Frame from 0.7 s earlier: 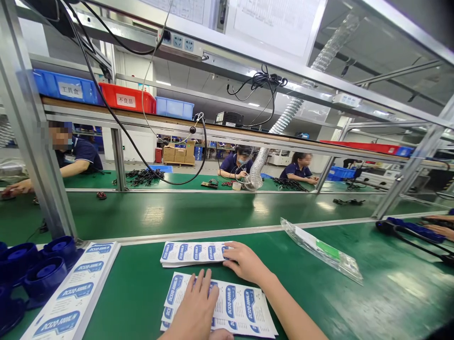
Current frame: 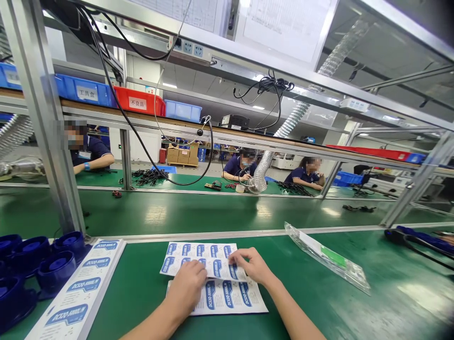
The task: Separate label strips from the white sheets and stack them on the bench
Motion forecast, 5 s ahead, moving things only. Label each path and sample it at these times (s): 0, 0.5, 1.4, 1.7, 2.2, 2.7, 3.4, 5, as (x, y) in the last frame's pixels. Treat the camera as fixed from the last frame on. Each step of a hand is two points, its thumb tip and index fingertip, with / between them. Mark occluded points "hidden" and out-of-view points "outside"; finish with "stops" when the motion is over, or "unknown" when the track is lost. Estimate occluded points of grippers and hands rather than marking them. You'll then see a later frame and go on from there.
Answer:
blue and white label strip: (204, 269) (200, 253) (201, 253) (201, 253) hidden hidden hidden hidden
blue and white label strip: hidden hidden (213, 292) (212, 288) (202, 253) (200, 252) hidden hidden
blue and white label strip: hidden hidden hidden hidden hidden (207, 289) (197, 256) hidden
left hand: (199, 275)/(204, 282) (216, 288)/(214, 282) (213, 304)/(209, 306) (208, 296)/(211, 302) (228, 317)/(215, 290) (210, 296)/(211, 305) (198, 268)/(206, 265) unknown
right hand: (232, 256)/(230, 265) (228, 263)/(224, 263) (228, 262)/(226, 266) (230, 259)/(227, 264) (233, 264)/(230, 267) (230, 262)/(228, 260) (228, 267)/(229, 271) (222, 265)/(222, 264)

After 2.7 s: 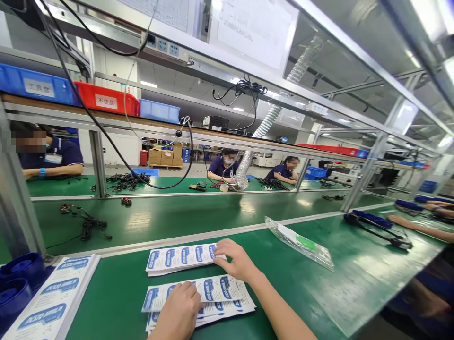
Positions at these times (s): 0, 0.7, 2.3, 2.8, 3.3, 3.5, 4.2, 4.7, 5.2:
blue and white label strip: (193, 293) (182, 261) hidden hidden hidden hidden hidden hidden hidden
blue and white label strip: hidden hidden hidden hidden (188, 285) (184, 257) (186, 255) hidden hidden
blue and white label strip: hidden hidden hidden hidden hidden hidden (188, 283) (186, 257) (186, 256)
left hand: (197, 300)/(197, 308) (183, 273)/(191, 269) unknown
right hand: (215, 262)/(213, 260) (213, 268)/(214, 271) (208, 266)/(208, 265) (210, 264)/(210, 260) (217, 267)/(217, 270) (214, 264)/(211, 261) (217, 264)/(214, 267) (215, 260)/(212, 266) (218, 261)/(216, 267)

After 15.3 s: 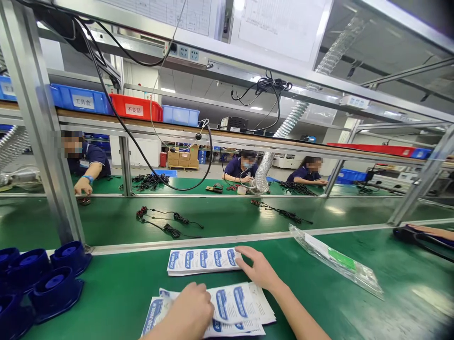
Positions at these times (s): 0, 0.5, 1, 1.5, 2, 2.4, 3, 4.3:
blue and white label strip: (209, 302) (203, 260) (204, 259) hidden hidden hidden hidden hidden
blue and white label strip: hidden hidden (211, 289) (205, 260) (203, 261) (204, 259) hidden hidden
blue and white label strip: hidden hidden hidden hidden hidden (206, 297) (203, 260) (204, 258)
left hand: (203, 314)/(203, 320) (199, 273)/(205, 267) (203, 294)/(203, 305) (199, 271)/(204, 268) (204, 271)/(208, 277) (203, 305)/(200, 315) (222, 319)/(225, 286) (205, 280)/(212, 274)
right hand: (237, 259)/(234, 248) (233, 268)/(232, 276) (237, 258)/(231, 261) (232, 267)/(231, 273) (229, 267)/(227, 273) (234, 263)/(228, 273) (231, 266)/(231, 274) (228, 277)/(226, 284)

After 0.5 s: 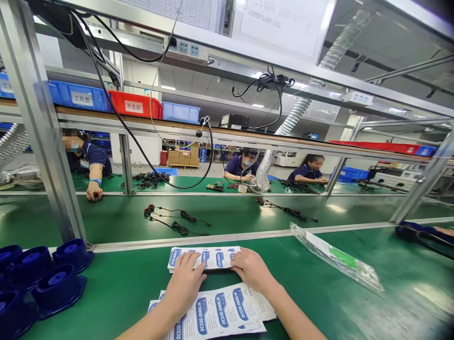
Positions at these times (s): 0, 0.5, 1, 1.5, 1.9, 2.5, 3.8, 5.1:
blue and white label strip: hidden (212, 287) (206, 258) (204, 259) (205, 257) hidden hidden hidden
blue and white label strip: hidden hidden hidden hidden (207, 295) (204, 258) (205, 256) hidden
blue and white label strip: hidden hidden hidden hidden hidden hidden (200, 275) (204, 258)
left hand: (200, 271)/(206, 265) (204, 292)/(204, 303) (200, 269)/(205, 266) (205, 269)/(208, 275) (204, 302)/(201, 313) (223, 317)/(226, 284) (206, 278)/(213, 272) (208, 301)/(214, 301)
right hand: (233, 266)/(233, 274) (238, 257)/(232, 259) (233, 265)/(232, 271) (230, 266)/(228, 271) (235, 262)/(229, 271) (231, 264)/(232, 272) (229, 275)/(227, 282) (238, 260)/(232, 258)

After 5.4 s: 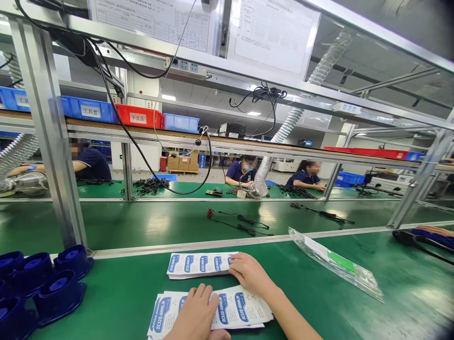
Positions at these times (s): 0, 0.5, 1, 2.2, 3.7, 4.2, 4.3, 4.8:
blue and white label strip: hidden (196, 277) (201, 263) hidden hidden hidden hidden hidden
blue and white label strip: hidden hidden hidden hidden (196, 275) (200, 262) stops
left hand: outside/(216, 303) (200, 285)/(210, 282) unknown
right hand: (230, 270)/(228, 276) (232, 278)/(230, 287) (231, 272)/(231, 277) (230, 271)/(229, 275) unknown

